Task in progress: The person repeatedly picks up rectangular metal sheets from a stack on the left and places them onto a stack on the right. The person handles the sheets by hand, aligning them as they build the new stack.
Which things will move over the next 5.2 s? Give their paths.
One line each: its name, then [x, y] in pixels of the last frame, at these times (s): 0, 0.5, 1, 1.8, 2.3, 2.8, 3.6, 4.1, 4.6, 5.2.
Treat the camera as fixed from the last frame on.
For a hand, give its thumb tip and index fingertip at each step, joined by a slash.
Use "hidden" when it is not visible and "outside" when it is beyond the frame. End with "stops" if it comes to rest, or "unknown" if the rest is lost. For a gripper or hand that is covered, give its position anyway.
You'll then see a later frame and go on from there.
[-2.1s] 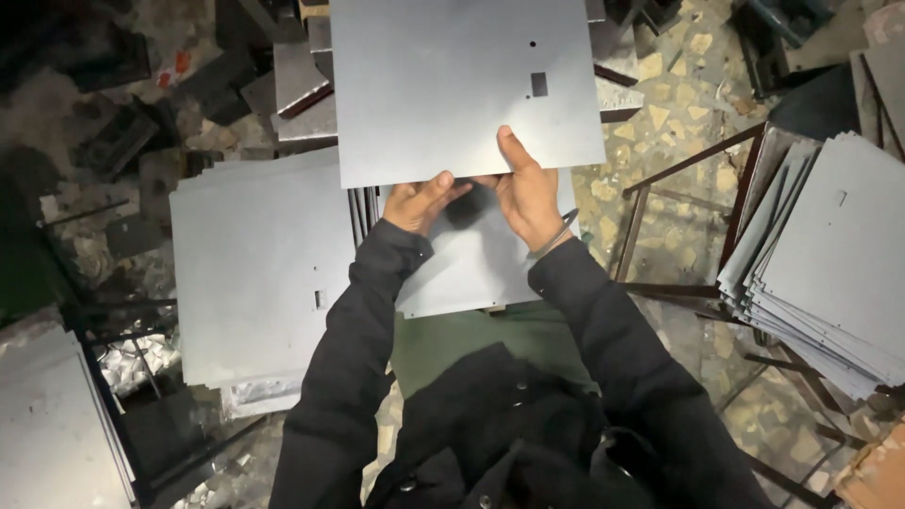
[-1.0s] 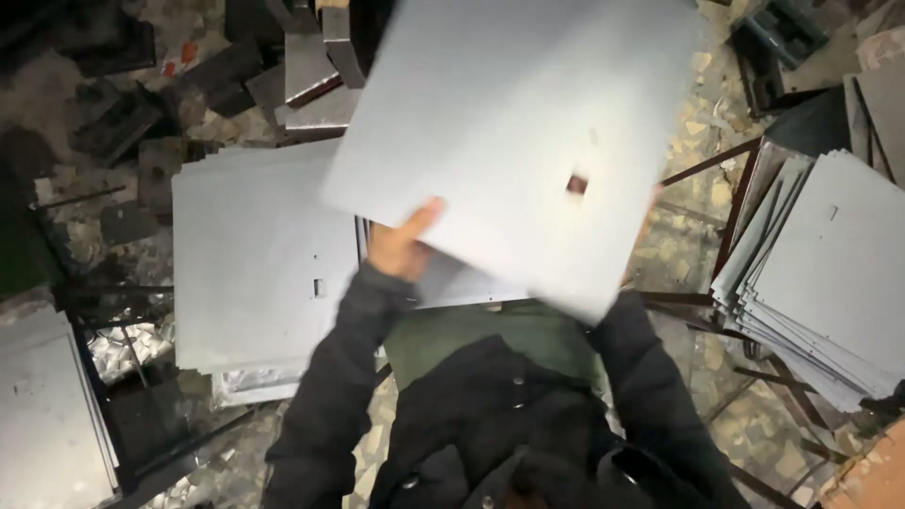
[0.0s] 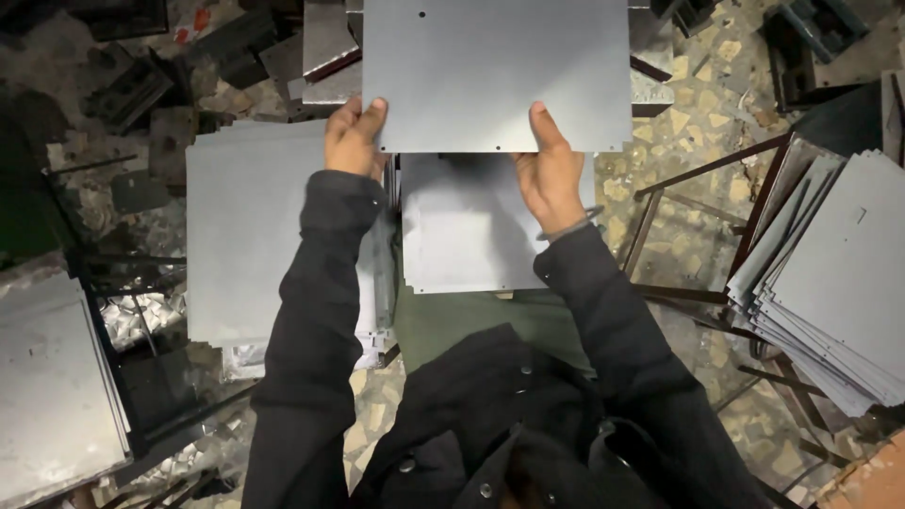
gray metal sheet with cutout: [496, 59] [506, 50] [510, 46] [515, 45] [511, 179] stops
gray metal sheet with cutout: [271, 238] [271, 238] [271, 238] [263, 294] [248, 253] [496, 77] [505, 39] stops
left hand: [374, 108]/[357, 104] [386, 101]/[383, 90] [383, 100]/[370, 98] [223, 373]/[228, 407] [171, 329]/[191, 349] [390, 100]/[388, 105] [358, 46]/[363, 64] [480, 178]/[470, 131] [481, 147]/[469, 122] [472, 121]/[466, 109]
right hand: [537, 117]/[543, 107] [543, 110]/[549, 102] [547, 108]/[555, 101] [554, 104]/[535, 100] [509, 274]/[490, 275] [543, 160]/[536, 154] [555, 100]/[549, 91] [555, 98]/[555, 101] stops

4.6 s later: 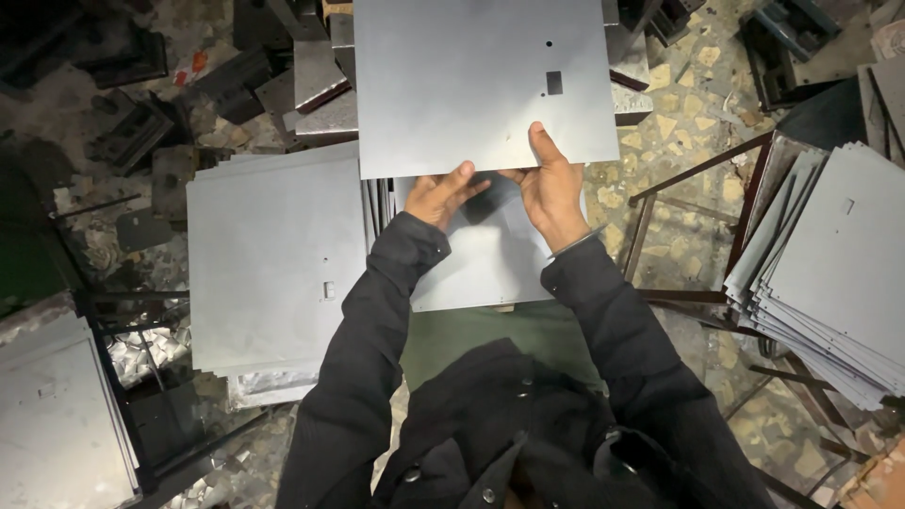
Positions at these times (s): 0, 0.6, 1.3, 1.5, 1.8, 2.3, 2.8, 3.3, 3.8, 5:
gray metal sheet with cutout: [485, 76] [486, 74] [531, 143] [471, 175] [501, 116] [480, 64] [485, 68] [471, 59] [474, 73] [494, 110]
gray metal sheet with cutout: [279, 264] [279, 264] [279, 264] [279, 264] [279, 264] [279, 264] [279, 264] [285, 301] [257, 337] [245, 331]
left hand: [471, 173]/[459, 148] [459, 150]/[454, 138] [397, 181]/[408, 167] [269, 181]/[344, 136] [395, 184]/[389, 162] [372, 133]/[362, 122] [370, 132]/[363, 125] [220, 364]/[203, 405] [246, 417]/[236, 438] [191, 424]/[228, 437]
right hand: [536, 125]/[539, 124] [538, 124]/[538, 124] [640, 206]/[589, 189] [585, 236]/[586, 206] [542, 204]/[544, 183] [511, 133]/[518, 121] [517, 134]/[526, 125] [518, 129]/[522, 121] [518, 128]/[518, 122] [531, 210]/[511, 222]

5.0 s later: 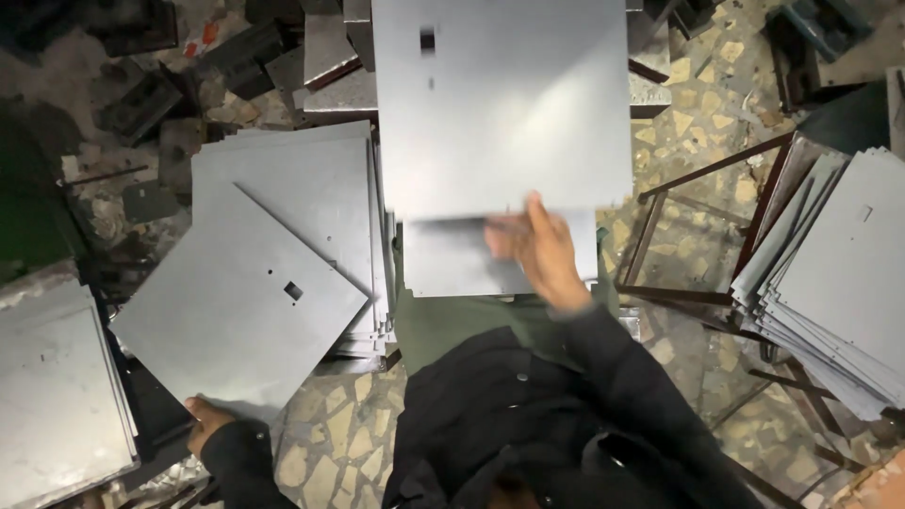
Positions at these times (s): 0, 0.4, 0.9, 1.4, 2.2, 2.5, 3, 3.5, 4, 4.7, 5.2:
gray metal sheet with cutout: [503, 96] [499, 213] stops
gray metal sheet with cutout: [240, 308] [402, 161] [499, 56] [506, 56] [501, 50] [505, 50] [505, 52] [509, 50] [466, 138] [495, 62] [501, 56]
left hand: [183, 399]/[219, 413] [305, 242]/[302, 237] [399, 66]/[379, 73] [367, 73]/[371, 102] [487, 161]/[476, 130] [487, 136]/[471, 122] [489, 111]/[454, 113] [490, 108]/[451, 106] [293, 120]/[284, 92] [374, 87]/[361, 82] [376, 95]/[364, 96]
right hand: [535, 202]/[514, 213] [495, 293]/[479, 263] [551, 128]/[548, 126] [555, 130]/[551, 138] [550, 124]/[551, 129] [552, 125]/[555, 130] [551, 129]/[553, 135] [553, 130]/[552, 129] [641, 190]/[622, 159] [569, 149]/[563, 143] [581, 108]/[573, 115]

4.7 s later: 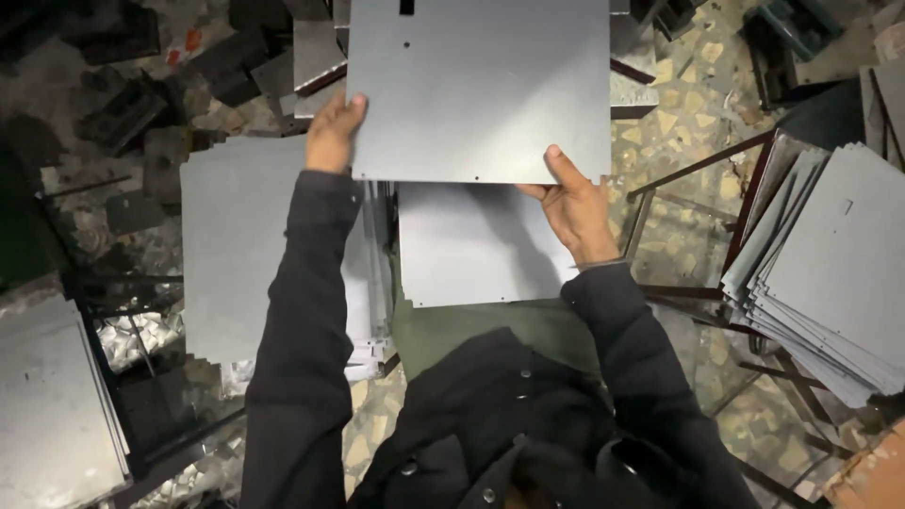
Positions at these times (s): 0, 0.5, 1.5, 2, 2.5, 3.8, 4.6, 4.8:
gray metal sheet with cutout: [479, 76] [485, 71] [487, 66] [485, 65] [485, 64] [487, 215] stops
gray metal sheet with cutout: [257, 254] [257, 254] [257, 254] [257, 254] [257, 254] [439, 137] [484, 63] [485, 63]
left hand: [362, 104]/[348, 98] [363, 110]/[352, 112] [366, 112]/[363, 109] [367, 107]/[355, 111] [367, 111]/[365, 109] [321, 222]/[326, 219] [371, 104]/[358, 109] [340, 116]/[361, 126]
right hand: [556, 157]/[549, 151] [565, 117]/[558, 124] [567, 122]/[558, 130] [565, 122]/[556, 128] [566, 125]/[549, 136] [483, 257]/[478, 233] [525, 113]/[518, 117] [523, 114]/[520, 116]

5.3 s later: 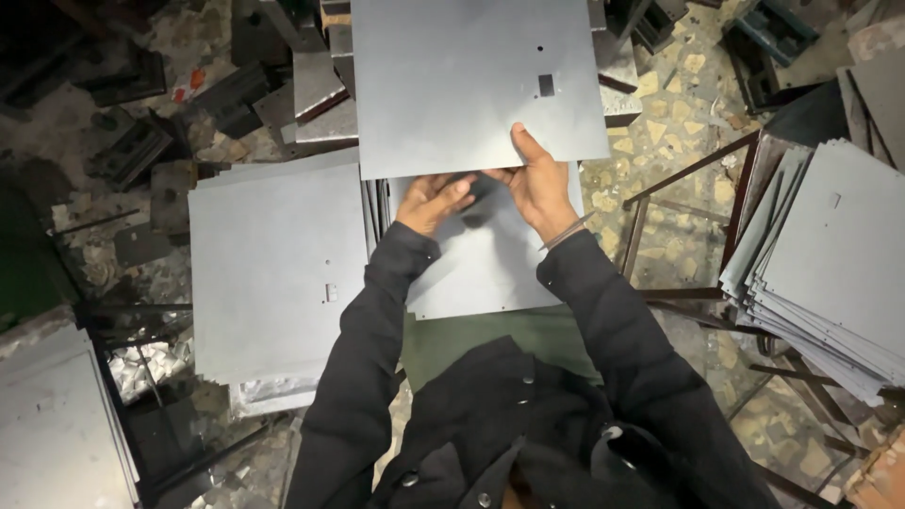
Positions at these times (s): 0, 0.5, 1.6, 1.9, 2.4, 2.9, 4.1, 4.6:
gray metal sheet with cutout: [479, 75] [478, 79] [474, 103] [484, 86] [478, 84] [484, 80] [499, 228] [499, 228]
gray metal sheet with cutout: [281, 270] [281, 270] [281, 270] [281, 270] [281, 270] [281, 270] [351, 179] [481, 99]
left hand: [464, 186]/[451, 157] [461, 145]/[453, 143] [368, 154]/[360, 135] [376, 126]/[354, 126] [375, 128]/[367, 120] [376, 124]/[371, 117] [263, 287]/[263, 281] [388, 175]/[376, 163]
right hand: [517, 123]/[516, 127] [529, 138]/[518, 139] [522, 163]/[523, 153] [525, 133]/[528, 128] [523, 135]/[525, 129] [523, 132]/[518, 137] [471, 319]/[464, 267] [517, 179]/[513, 179]

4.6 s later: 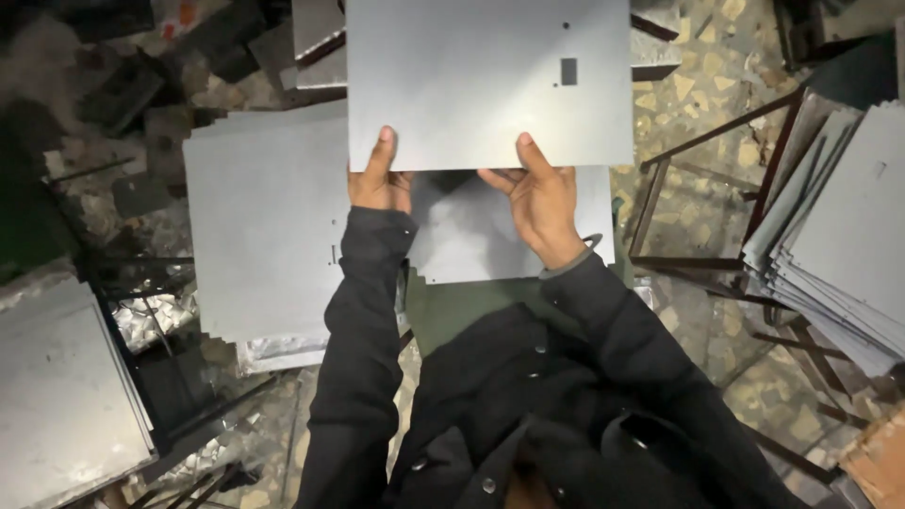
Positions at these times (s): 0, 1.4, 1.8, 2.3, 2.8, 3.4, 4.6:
gray metal sheet with cutout: [489, 57] [488, 44] [493, 38] [493, 41] [509, 90] [490, 79] [489, 47]
left hand: [388, 141]/[374, 128] [391, 97]/[380, 104] [394, 98]/[379, 105] [445, 124]/[435, 117] [457, 166]/[432, 143] [366, 133]/[360, 109] [265, 169]/[238, 170]
right hand: [524, 148]/[520, 148] [526, 104]/[532, 108] [529, 105]/[535, 109] [532, 104]/[540, 110] [643, 161]/[596, 148] [545, 172]/[545, 157] [544, 103]/[549, 101]

